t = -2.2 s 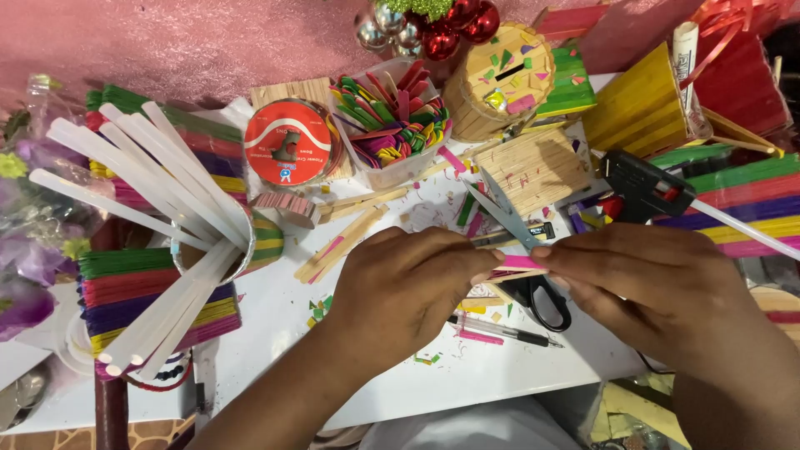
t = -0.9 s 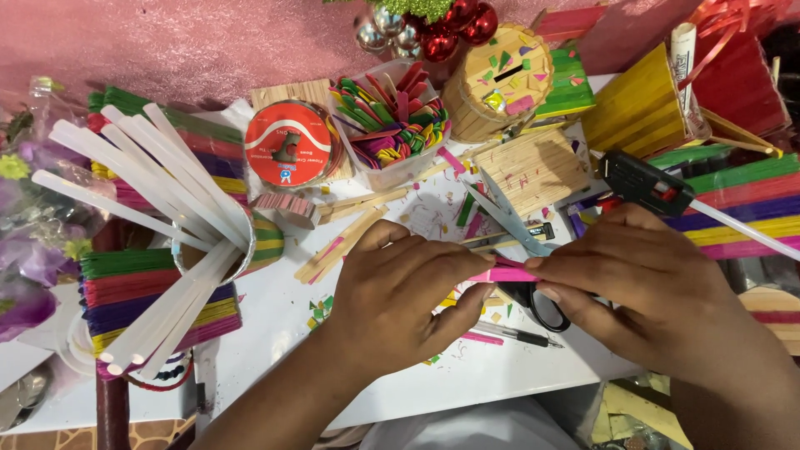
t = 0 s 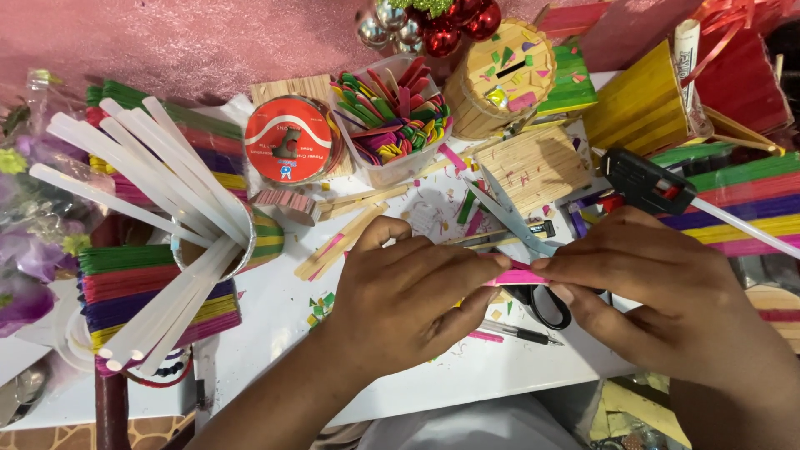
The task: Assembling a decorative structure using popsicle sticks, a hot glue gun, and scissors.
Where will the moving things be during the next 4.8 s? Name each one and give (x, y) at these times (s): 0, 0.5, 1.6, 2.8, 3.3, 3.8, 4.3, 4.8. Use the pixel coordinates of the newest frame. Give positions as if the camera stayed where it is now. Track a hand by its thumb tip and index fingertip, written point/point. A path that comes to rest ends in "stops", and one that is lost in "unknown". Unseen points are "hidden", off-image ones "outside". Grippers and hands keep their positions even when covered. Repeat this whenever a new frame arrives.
pink and wood popsicle-stick frame: (510, 275) (514, 274) (484, 240) (497, 239) (497, 243) (497, 242) (496, 237) (490, 235)
black hot glue gun: (646, 184) (646, 184) (646, 184) (686, 273) (617, 297) (611, 297) (605, 294) (612, 299)
left hand: (499, 285)/(503, 263) (490, 279)/(501, 274) (463, 264)/(470, 248) (481, 274)/(489, 249) stops
right hand: (565, 292)/(543, 271) (562, 305)/(544, 282) (628, 273)/(622, 263) (671, 311)/(670, 271) (592, 325)/(562, 304) (585, 319)/(564, 302) (581, 319)/(563, 301) (585, 320)/(572, 307)

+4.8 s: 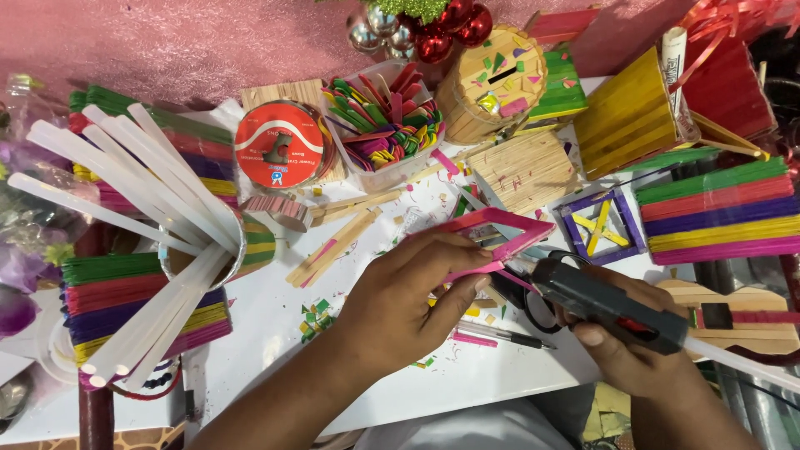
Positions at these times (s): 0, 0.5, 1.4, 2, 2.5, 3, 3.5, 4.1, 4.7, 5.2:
pink and wood popsicle-stick frame: (485, 240) (458, 236) (493, 247) (491, 246) (487, 244) (485, 244) (484, 243) (485, 241) (486, 238) (473, 231)
black hot glue gun: (608, 305) (602, 308) (601, 313) (617, 309) (631, 305) (628, 305) (626, 308) (626, 306) (628, 294) (629, 277)
left hand: (479, 279)/(486, 258) (481, 270)/(488, 269) (484, 286)/(492, 266) (482, 286)/(489, 267) (483, 286)/(487, 268) (482, 285)/(489, 270) (480, 283)/(487, 271) (481, 283)/(489, 270) (472, 272)/(476, 249) (462, 260)/(467, 239)
right hand: (580, 325)/(566, 311) (581, 329)/(564, 310) (580, 333)/(562, 308) (591, 330)/(568, 307) (597, 323)/(585, 307) (595, 322)/(585, 311) (592, 324)/(586, 300) (593, 320)/(586, 311) (625, 322)/(591, 303) (740, 282)/(672, 224)

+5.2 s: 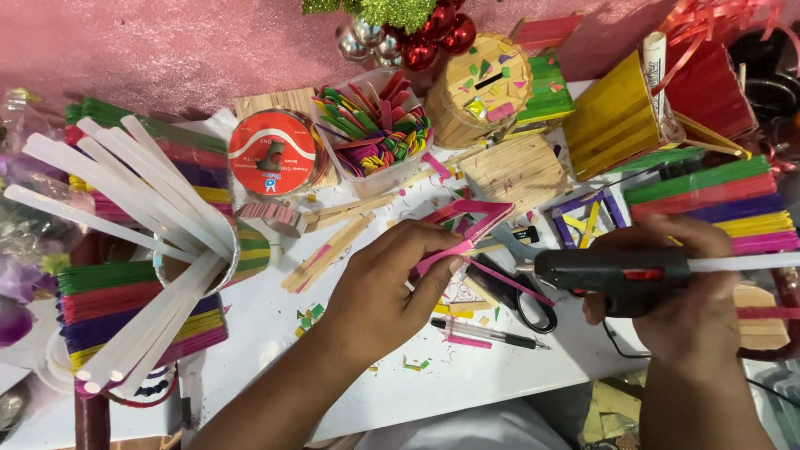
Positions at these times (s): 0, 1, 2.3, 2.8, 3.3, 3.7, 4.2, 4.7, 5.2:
pink and wood popsicle-stick frame: (462, 233) (477, 243) stops
black hot glue gun: (615, 275) (614, 260) (627, 256) (630, 257) (618, 261) (602, 267) (580, 277) (588, 276) (598, 274)
left hand: (452, 262)/(457, 241) (467, 276)/(471, 260) stops
right hand: (721, 277)/(656, 222) (653, 292)/(682, 198) (615, 277)/(660, 230) (621, 277)/(663, 228) (609, 281)/(651, 232) (594, 292)/(633, 241) (579, 303)/(613, 247) (582, 301)/(619, 249) (587, 298)/(628, 252)

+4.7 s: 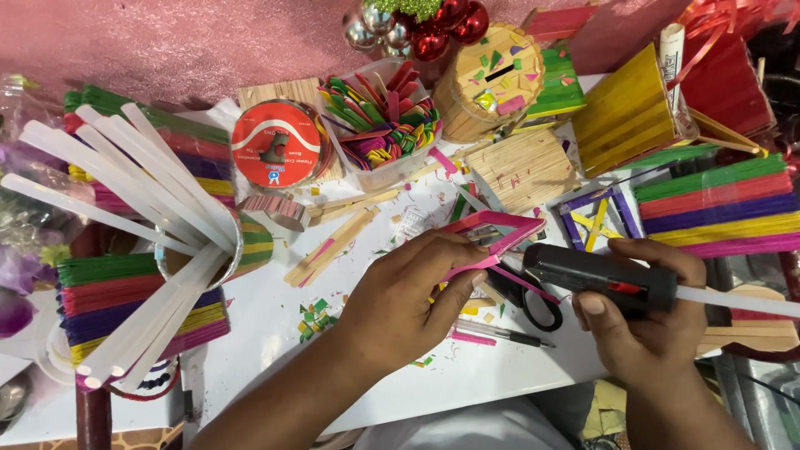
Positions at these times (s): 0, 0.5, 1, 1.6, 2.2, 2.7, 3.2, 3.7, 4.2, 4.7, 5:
pink and wood popsicle-stick frame: (488, 239) (488, 239) (487, 239) (488, 238) (467, 229) (454, 222) (468, 233) (483, 238) (483, 256) stops
black hot glue gun: (600, 275) (612, 275) (622, 274) (636, 266) (678, 197) (644, 198) (640, 190) stops
long pink popsicle stick: (522, 283) (522, 283) (522, 283) (522, 283) (522, 283) (522, 283) (522, 283) (513, 268) (594, 239) (546, 272) (541, 270)
left hand: (474, 275)/(482, 258) (474, 275)/(482, 258) (475, 275)/(480, 258) (474, 275)/(481, 258) (450, 259)/(462, 238) (449, 250)/(447, 222) (464, 256)/(459, 238) (470, 264)/(471, 248) (473, 277)/(468, 261) (492, 287)/(473, 270) (488, 283)/(475, 268)
right hand: (590, 300)/(629, 247) (596, 297)/(639, 250) (605, 296)/(650, 249) (613, 287)/(664, 242) (667, 221)/(691, 201) (622, 230)/(640, 223) (576, 274)/(580, 264) (516, 290)/(523, 274) (612, 268)/(610, 244) (570, 291)/(566, 269) (562, 293)/(558, 267)

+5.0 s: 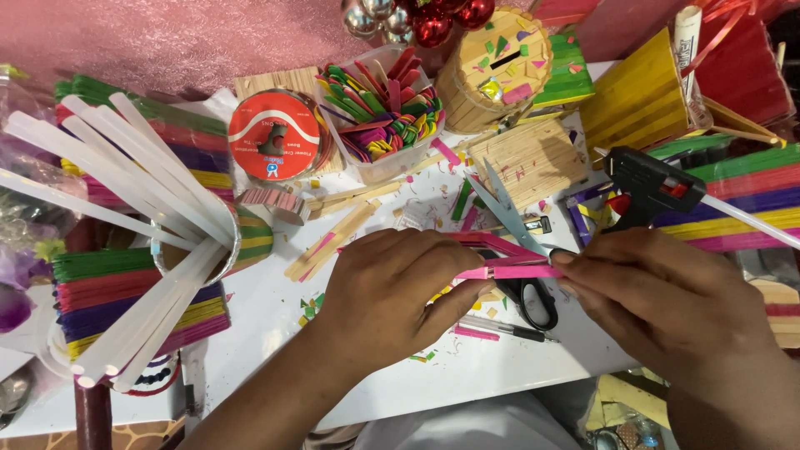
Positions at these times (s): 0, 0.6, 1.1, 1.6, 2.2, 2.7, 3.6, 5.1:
pink and wood popsicle-stick frame: (488, 257) (485, 260) (489, 270) (487, 265) (497, 273) (502, 278) (508, 291) (507, 334)
long pink popsicle stick: (548, 270) (536, 271) (527, 274) (527, 272) (525, 272) (530, 274) (534, 283) (667, 336)
left hand: (491, 280)/(478, 264) (492, 281)/(478, 268) (488, 288)/(497, 259) (486, 277)/(504, 274) (478, 277)/(500, 275) (483, 279)/(499, 277) (481, 287)/(500, 286) (498, 305)/(509, 295)
right hand: (567, 289)/(564, 263) (561, 289)/(559, 272) (575, 286)/(549, 275) (568, 291)/(548, 278) (548, 288)/(544, 273) (539, 283)/(547, 281) (586, 313)/(541, 293) (556, 329)/(553, 303)

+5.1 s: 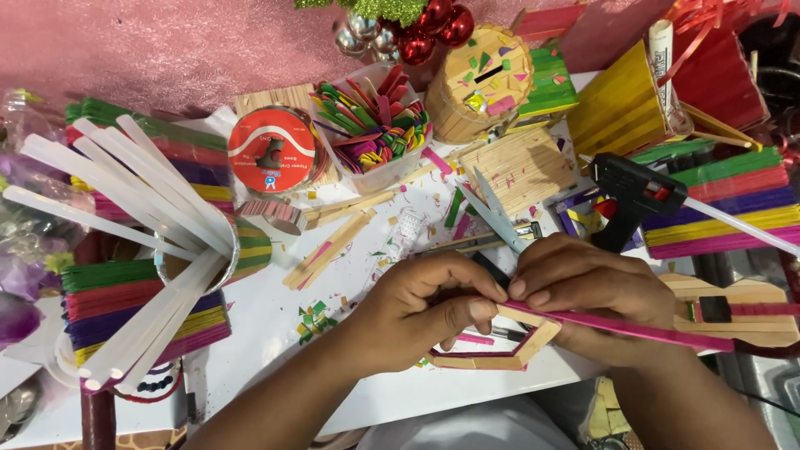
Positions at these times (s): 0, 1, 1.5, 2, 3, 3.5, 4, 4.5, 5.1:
pink and wood popsicle-stick frame: (495, 335) (501, 333) (493, 320) (496, 319) (503, 315) (513, 323) (514, 339) (499, 334) (489, 328)
long pink popsicle stick: (618, 325) (625, 344) (601, 328) (598, 324) (599, 317) (605, 325) (617, 339) (602, 346) (561, 365)
left hand: (486, 307)/(496, 298) (491, 321)/(499, 308) (497, 333)/(499, 297) (493, 328)/(498, 300) (500, 327)/(500, 297) (497, 321)/(490, 293) (495, 320)/(512, 305) (502, 329)/(504, 293) (496, 311)/(504, 295)
right hand: (541, 329)/(537, 304) (554, 350)/(531, 314) (591, 348)/(549, 306) (580, 337)/(544, 304) (582, 332)/(543, 302) (570, 329)/(548, 309) (552, 331)/(537, 307) (520, 326)/(514, 300) (518, 308)/(509, 299)

